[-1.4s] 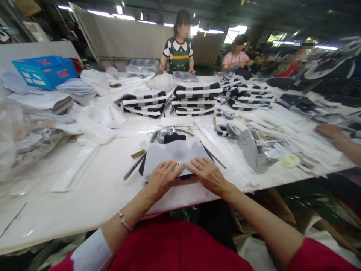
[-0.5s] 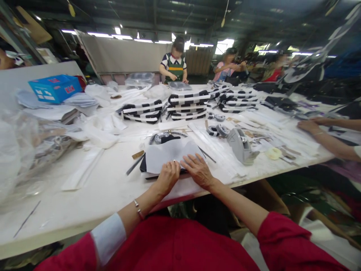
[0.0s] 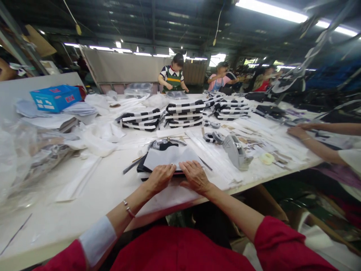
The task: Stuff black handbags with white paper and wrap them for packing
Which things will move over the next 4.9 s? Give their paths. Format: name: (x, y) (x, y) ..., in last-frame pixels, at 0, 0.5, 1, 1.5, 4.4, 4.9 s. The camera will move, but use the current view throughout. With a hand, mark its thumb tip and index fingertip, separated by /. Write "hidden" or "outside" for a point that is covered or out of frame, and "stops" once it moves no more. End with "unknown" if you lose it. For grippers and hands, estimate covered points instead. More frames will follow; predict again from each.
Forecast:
left hand: (169, 172)/(175, 169) (168, 175)/(175, 166) (168, 171)/(175, 163) (164, 167)/(171, 160) unknown
right hand: (180, 181)/(179, 164) (183, 169)/(177, 164) (180, 167)/(176, 163) (179, 164)/(174, 159) unknown

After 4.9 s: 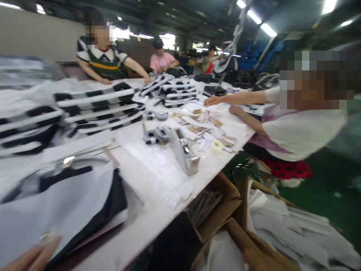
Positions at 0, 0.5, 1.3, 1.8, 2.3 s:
black handbag with pale paper cover: hidden (12, 235) (31, 233) (25, 235) (16, 241)
white foam strip: hidden (114, 218) (14, 259) (16, 255) (11, 254)

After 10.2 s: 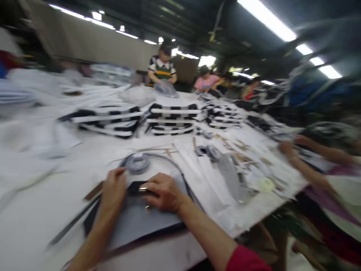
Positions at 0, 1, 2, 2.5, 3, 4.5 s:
right hand: (141, 201)/(140, 191) (145, 215)/(141, 222) (150, 214)/(144, 212) (149, 210)/(144, 214) (149, 211)/(148, 207) outside/(159, 270)

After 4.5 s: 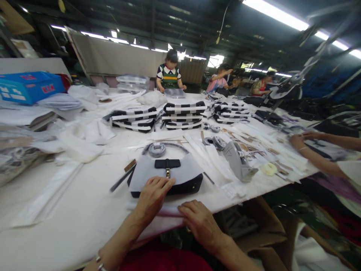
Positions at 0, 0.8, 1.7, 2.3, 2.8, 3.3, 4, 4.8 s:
black handbag with pale paper cover: (166, 175) (160, 174) (167, 175) (167, 172) (162, 172) (170, 167) (167, 166) (165, 162)
left hand: (166, 187)/(175, 180) (160, 193)/(174, 185) (167, 196)/(174, 187) (151, 193)/(164, 184) (153, 186)/(163, 182) (159, 180)/(173, 171) (167, 179)/(175, 170) (162, 174)/(171, 168)
right hand: (184, 220)/(178, 211) (184, 194)/(178, 188) (189, 189)/(177, 183) (185, 190)/(176, 184) (176, 193)/(175, 179) (185, 177)/(177, 171) (181, 174)/(176, 169) (193, 175)/(190, 163)

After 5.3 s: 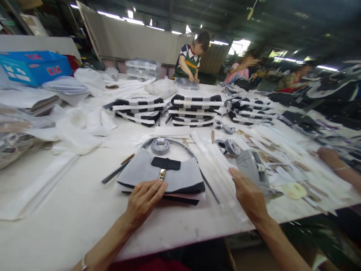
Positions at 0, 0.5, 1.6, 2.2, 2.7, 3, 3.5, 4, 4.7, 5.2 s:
black handbag with pale paper cover: (162, 173) (162, 174) (160, 177) (162, 179) (163, 180) (164, 180) (164, 179) (158, 164) (157, 160) (163, 168)
white foam strip: hidden (175, 160) (156, 175) (157, 175) (158, 179) (159, 179) (155, 183) (138, 164) (139, 159) (151, 164)
long thin white wrapping strip: hidden hidden hidden hidden hidden hidden hidden (224, 174) (222, 173) (187, 212)
left hand: (156, 190)/(166, 185) (158, 191)/(167, 185) (160, 195)/(166, 191) (162, 198)/(163, 199) (160, 198)/(167, 189) (162, 199)/(172, 188) (158, 197)/(170, 188) (147, 175)/(152, 164) (149, 170)/(149, 158) (158, 175)/(167, 164)
right hand: (237, 180)/(231, 168) (193, 161)/(191, 153) (168, 187)/(159, 179) (169, 191)/(162, 184) (170, 202)/(166, 178) (174, 198)/(168, 180) (168, 199)/(165, 181) (226, 170)/(225, 169) (224, 167)/(223, 169) (184, 198)/(183, 189)

